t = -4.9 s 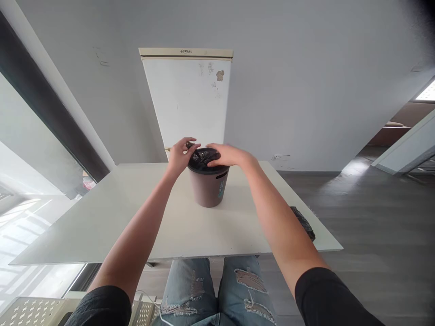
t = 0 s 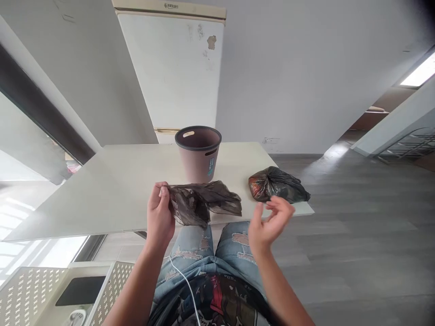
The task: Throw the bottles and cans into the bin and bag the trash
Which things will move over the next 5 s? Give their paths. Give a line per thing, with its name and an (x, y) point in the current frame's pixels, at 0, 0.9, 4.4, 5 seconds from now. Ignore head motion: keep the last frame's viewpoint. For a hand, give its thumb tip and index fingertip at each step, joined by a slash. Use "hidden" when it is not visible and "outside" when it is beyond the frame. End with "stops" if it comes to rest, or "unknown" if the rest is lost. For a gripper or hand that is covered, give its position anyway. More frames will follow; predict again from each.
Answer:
empty black bin liner: (203, 201) (196, 234) (228, 157) (200, 179)
left hand: (170, 185)/(170, 190) (150, 193)/(160, 190) (197, 235)/(208, 227) (172, 214)/(174, 200)
right hand: (250, 202)/(258, 194) (241, 243)/(238, 250) unknown

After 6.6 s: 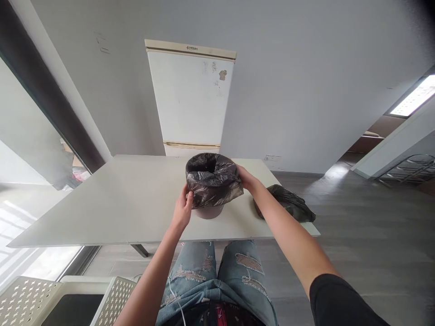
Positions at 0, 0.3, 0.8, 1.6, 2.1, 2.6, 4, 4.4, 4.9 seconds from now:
mauve plastic waste bin: (211, 189) (211, 189) (211, 189) (211, 189) (211, 189) (211, 184) (250, 163) stops
filled black trash bag: (289, 205) (289, 205) (289, 205) (289, 205) (289, 205) (289, 205) (289, 205) (261, 203) (217, 192)
empty black bin liner: (213, 179) (212, 180) (212, 181) (209, 182) (209, 184) (209, 183) (251, 161) stops
left hand: (191, 190)/(191, 184) (195, 199)/(192, 192) (187, 207)/(187, 202) (186, 208)/(185, 205) (185, 209)/(186, 205) (196, 214)/(189, 196) (211, 198)/(212, 194) (204, 196)/(207, 200) (187, 183)/(187, 180)
right hand: (226, 162)/(222, 168) (226, 173)/(223, 175) (237, 175)/(235, 164) (221, 209)/(234, 190) (220, 214)/(220, 204) (223, 213)/(222, 207) (326, 201)/(319, 199) (278, 204)/(275, 201) (233, 192)/(232, 191)

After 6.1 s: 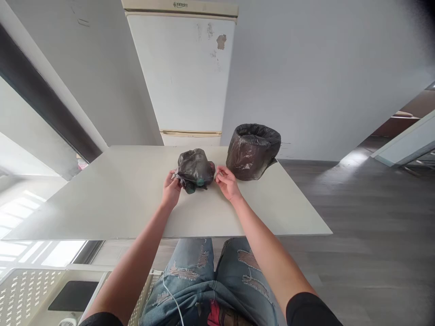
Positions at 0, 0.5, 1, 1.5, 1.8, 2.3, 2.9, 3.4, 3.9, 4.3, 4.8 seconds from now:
filled black trash bag: (194, 169) (196, 170) (196, 172) (200, 176) (202, 175) (196, 177) stops
clear bottle with teal cap: hidden hidden hidden hidden hidden hidden hidden (208, 190) (208, 190) (209, 188) (208, 179)
left hand: (180, 177)/(178, 175) (192, 185)/(186, 177) (189, 186)/(185, 178) (178, 177)/(176, 175) (185, 178)/(183, 179) (162, 175)/(163, 177) (174, 173)/(174, 180) (171, 173)/(172, 181) (186, 181)/(182, 173) (182, 185)/(186, 172) (188, 180)/(191, 177)
right hand: (217, 176)/(219, 171) (208, 182)/(209, 183) (213, 181)/(212, 182) (223, 171)/(224, 169) (222, 172)/(221, 166) (224, 170)/(223, 168) (220, 178)/(219, 178) (213, 179)/(210, 180) (220, 180)/(215, 181) (213, 185)/(201, 182) (212, 183)/(210, 172)

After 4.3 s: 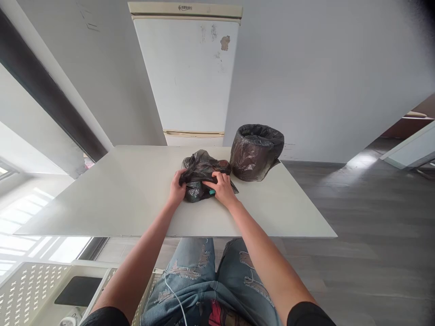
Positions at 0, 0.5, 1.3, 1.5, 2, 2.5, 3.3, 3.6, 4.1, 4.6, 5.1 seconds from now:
filled black trash bag: (202, 175) (200, 176) (203, 174) (203, 174) (204, 172) (200, 176) (217, 171) (201, 180) (199, 178) (201, 180) (206, 176)
clear bottle with teal cap: (211, 188) (210, 179) (214, 188) (213, 188) (206, 191) (214, 179) (203, 176) (138, 170) (130, 163) stops
left hand: (184, 184)/(188, 172) (190, 180)/(193, 176) (191, 182)/(193, 175) (191, 182)/(193, 175) (189, 182)/(192, 175) (191, 182)/(192, 174) (207, 191)/(196, 173) (154, 178)/(137, 171) (143, 172)/(126, 166) (143, 173)/(129, 167) (184, 191)/(184, 180)
right hand: (215, 185)/(203, 182) (214, 183)/(212, 172) (225, 180)/(216, 177) (224, 181)/(215, 177) (212, 192)/(204, 183) (218, 184)/(214, 171) (215, 179)/(212, 179) (218, 176)/(216, 176) (208, 198)/(204, 199) (203, 194)/(198, 198) (198, 197)/(188, 193)

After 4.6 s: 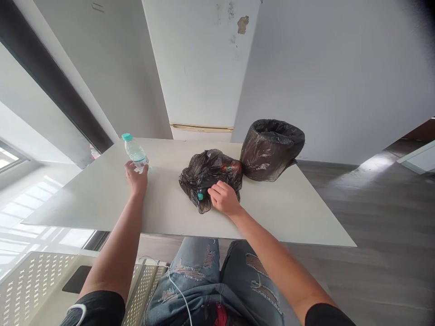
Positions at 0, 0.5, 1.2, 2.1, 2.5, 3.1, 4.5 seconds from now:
clear bottle with teal cap: (200, 192) (199, 195) (230, 183) (145, 176) (110, 181) stops
left hand: (148, 166)/(134, 160) (191, 188)/(191, 176) (190, 188)/(189, 173) (160, 189)/(144, 179) (130, 186)/(105, 182) (188, 185)/(180, 175) (200, 173)/(205, 169)
right hand: (211, 192)/(205, 195) (205, 195)/(195, 190) (244, 168)/(237, 164) (219, 192)/(217, 201) (223, 177)/(223, 186) (228, 175)/(231, 172) (222, 178)/(228, 172)

